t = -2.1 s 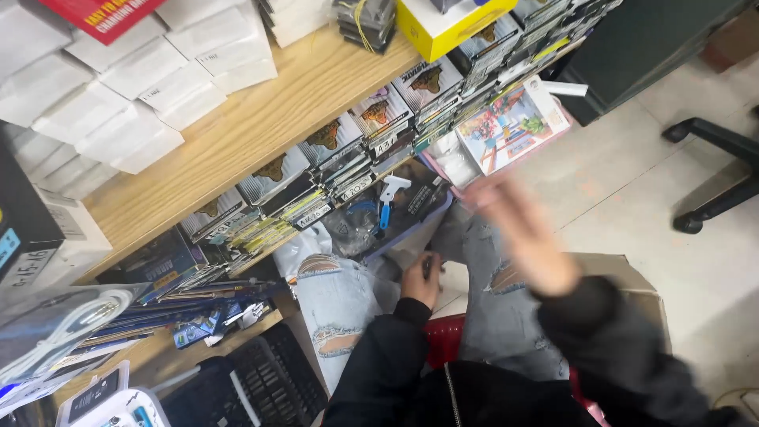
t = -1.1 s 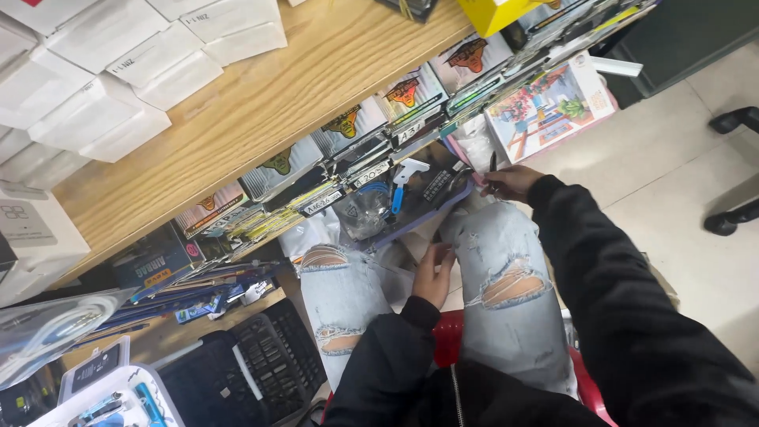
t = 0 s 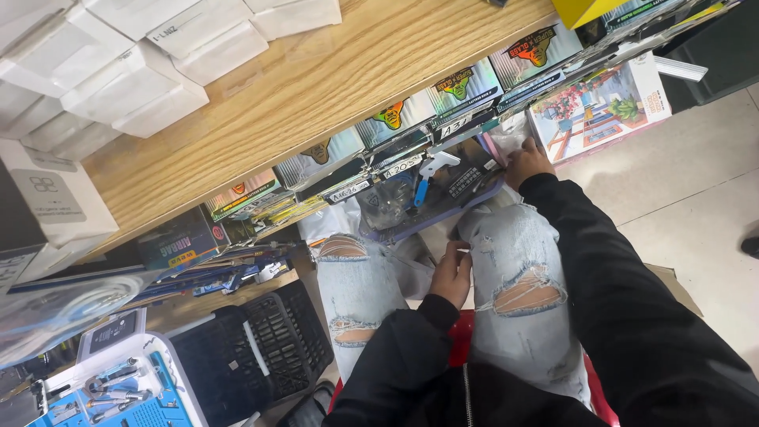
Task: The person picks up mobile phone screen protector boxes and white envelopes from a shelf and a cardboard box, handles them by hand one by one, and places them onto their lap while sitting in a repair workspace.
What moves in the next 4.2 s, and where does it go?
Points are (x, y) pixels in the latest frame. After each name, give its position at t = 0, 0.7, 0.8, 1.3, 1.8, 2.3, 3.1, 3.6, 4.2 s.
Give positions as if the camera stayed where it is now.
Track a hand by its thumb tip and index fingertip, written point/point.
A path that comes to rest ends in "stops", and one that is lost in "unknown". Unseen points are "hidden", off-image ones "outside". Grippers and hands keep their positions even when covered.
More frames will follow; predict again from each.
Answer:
blue Airbag screen protector box: (178, 244) (178, 244) (178, 244) (178, 244) (205, 258) (219, 271) (355, 274) (369, 266) (395, 249)
left hand: (467, 256)/(469, 248) (259, 265)/(277, 244) (203, 286)/(232, 255) (180, 270)/(223, 261) (235, 292)/(255, 287) (212, 288)/(204, 264) (395, 278)/(356, 246) (401, 264)/(368, 245) (434, 276)/(391, 234)
right hand: (507, 165)/(506, 158) (415, 256)/(410, 242) (411, 273)/(406, 260) (416, 264)/(412, 251) (417, 267)/(408, 254) (417, 268)/(409, 255) (406, 276)/(391, 241) (420, 238)/(415, 233) (442, 211)/(410, 217)

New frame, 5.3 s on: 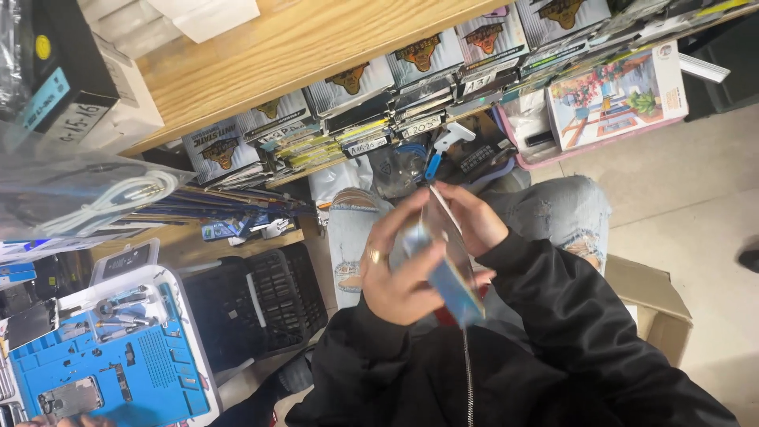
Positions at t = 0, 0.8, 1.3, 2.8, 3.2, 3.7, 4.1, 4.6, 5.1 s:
blue Airbag screen protector box: (441, 255) (420, 231) (402, 223) (429, 280) (453, 287) (450, 288) (488, 282) (702, 314) (602, 326)
thin stack of white envelopes: hidden hidden (465, 193) (458, 171) (424, 200) (405, 215) (400, 218) (417, 224) (416, 218)
left hand: (477, 277)/(456, 236) (469, 261)/(392, 207) (444, 254)/(341, 194) (402, 228)/(428, 225) (453, 231)/(428, 201) (398, 200)/(394, 190) (398, 219)/(400, 217) (413, 223)/(416, 195) (415, 219)/(417, 187)
right hand: (436, 172)/(428, 198) (451, 172)/(435, 178) (451, 176)/(436, 171) (488, 151)/(480, 145) (453, 176)/(458, 162) (422, 202)/(433, 177) (461, 273)/(471, 242) (700, 314)/(711, 325) (604, 334)/(607, 348)

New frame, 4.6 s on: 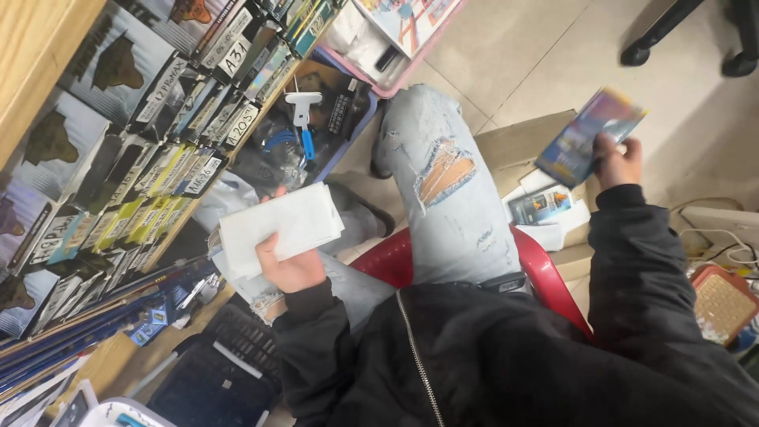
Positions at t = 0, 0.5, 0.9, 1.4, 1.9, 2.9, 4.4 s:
blue Airbag screen protector box: (591, 138) (534, 191) (516, 175) stops
thin stack of white envelopes: (281, 229) (286, 219) (290, 216) (316, 201) (323, 200) (314, 276) (304, 333)
thick stack of white envelopes: (541, 237) (541, 237) (541, 237) (541, 237) (541, 237) (536, 222) (557, 218)
left hand: (273, 233)/(263, 202) (280, 224)/(268, 190) (282, 223)/(271, 190) (309, 208)/(294, 180) (316, 207)/(305, 178) (306, 287)/(311, 259) (313, 334)/(284, 332)
right hand: (595, 135)/(608, 138) (543, 193)/(553, 203) (524, 185)/(527, 193) (529, 201)/(545, 221) (543, 216)/(549, 231) (528, 219)/(528, 234) (543, 233)/(546, 244)

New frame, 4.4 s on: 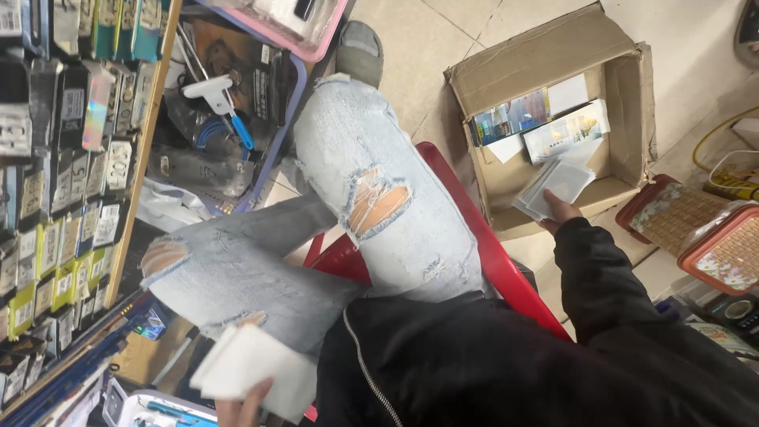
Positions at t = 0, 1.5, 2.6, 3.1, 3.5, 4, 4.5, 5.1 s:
silver and black anti-static screen protector box: (567, 132) (567, 132) (567, 132) (566, 137) (560, 138) (568, 165) (560, 166) (561, 166)
thin stack of white envelopes: (259, 370) (249, 357) stops
thick stack of white envelopes: (555, 187) (255, 399) outside (277, 353) (308, 329) (320, 323) (317, 320) (314, 319)
single white paper sheet: hidden hidden (569, 153) (501, 191) stops
left hand: (268, 370)/(246, 361) (376, 318)/(362, 269) (209, 421)/(231, 363) (279, 371)/(276, 288) (283, 354)/(296, 279) (285, 327)/(288, 262) (284, 328)/(303, 281) (281, 323)/(304, 279)
right hand: (547, 190)/(553, 199) (421, 294)/(408, 253) (585, 149)/(592, 156) (548, 159)/(572, 153) (549, 137)/(562, 126) (542, 158)/(585, 164) (527, 164)/(542, 160) (524, 162)/(533, 161)

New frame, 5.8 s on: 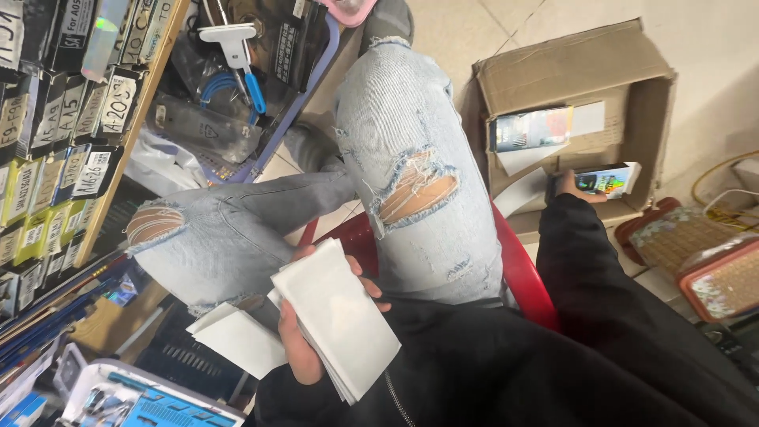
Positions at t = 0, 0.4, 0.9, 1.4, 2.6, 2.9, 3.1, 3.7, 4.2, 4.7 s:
silver and black anti-static screen protector box: (598, 183) (685, 70) (309, 235) (290, 291) (290, 308) (289, 304) (291, 306) (255, 314) (261, 313) (270, 301)
thick stack of white envelopes: (336, 318) (289, 360) outside outside outside outside outside (167, 335) hidden hidden
left hand: (285, 301)/(317, 253) (222, 364)/(272, 286) outside outside outside outside outside outside/(72, 356) (115, 420)/(84, 355) (154, 379)/(126, 330)
right hand: (573, 172)/(601, 187) (643, 94)/(709, 93) (344, 324)/(303, 219) (324, 345)/(250, 283) (327, 369)/(255, 298) (327, 364)/(252, 295) (330, 364)/(255, 294) (328, 341)/(266, 267) (320, 340)/(259, 271) (322, 333)/(258, 275)

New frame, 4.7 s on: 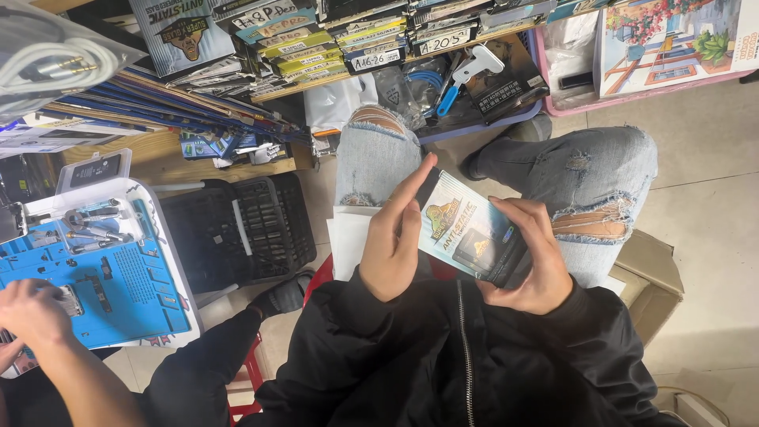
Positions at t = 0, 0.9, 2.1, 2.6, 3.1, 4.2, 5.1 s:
silver and black anti-static screen protector box: (472, 228) (470, 225) (495, 226) (493, 230) (237, 89) (245, 5) (245, 5)
thin stack of white envelopes: (351, 242) (351, 242) (351, 242) (351, 242) (351, 242) (351, 242) (488, 305)
left hand: (418, 211)/(437, 165) (417, 202)/(434, 162) (493, 251)/(500, 228) (449, 235)/(449, 203) (220, 174)/(221, 173) (349, 216)/(319, 196) (477, 251)/(452, 189)
right hand: (477, 279)/(495, 203) (475, 277)/(498, 199) (543, 213)/(522, 180) (572, 218)/(541, 195) (552, 212)/(504, 204) (515, 214)/(493, 204) (485, 226)/(491, 207)

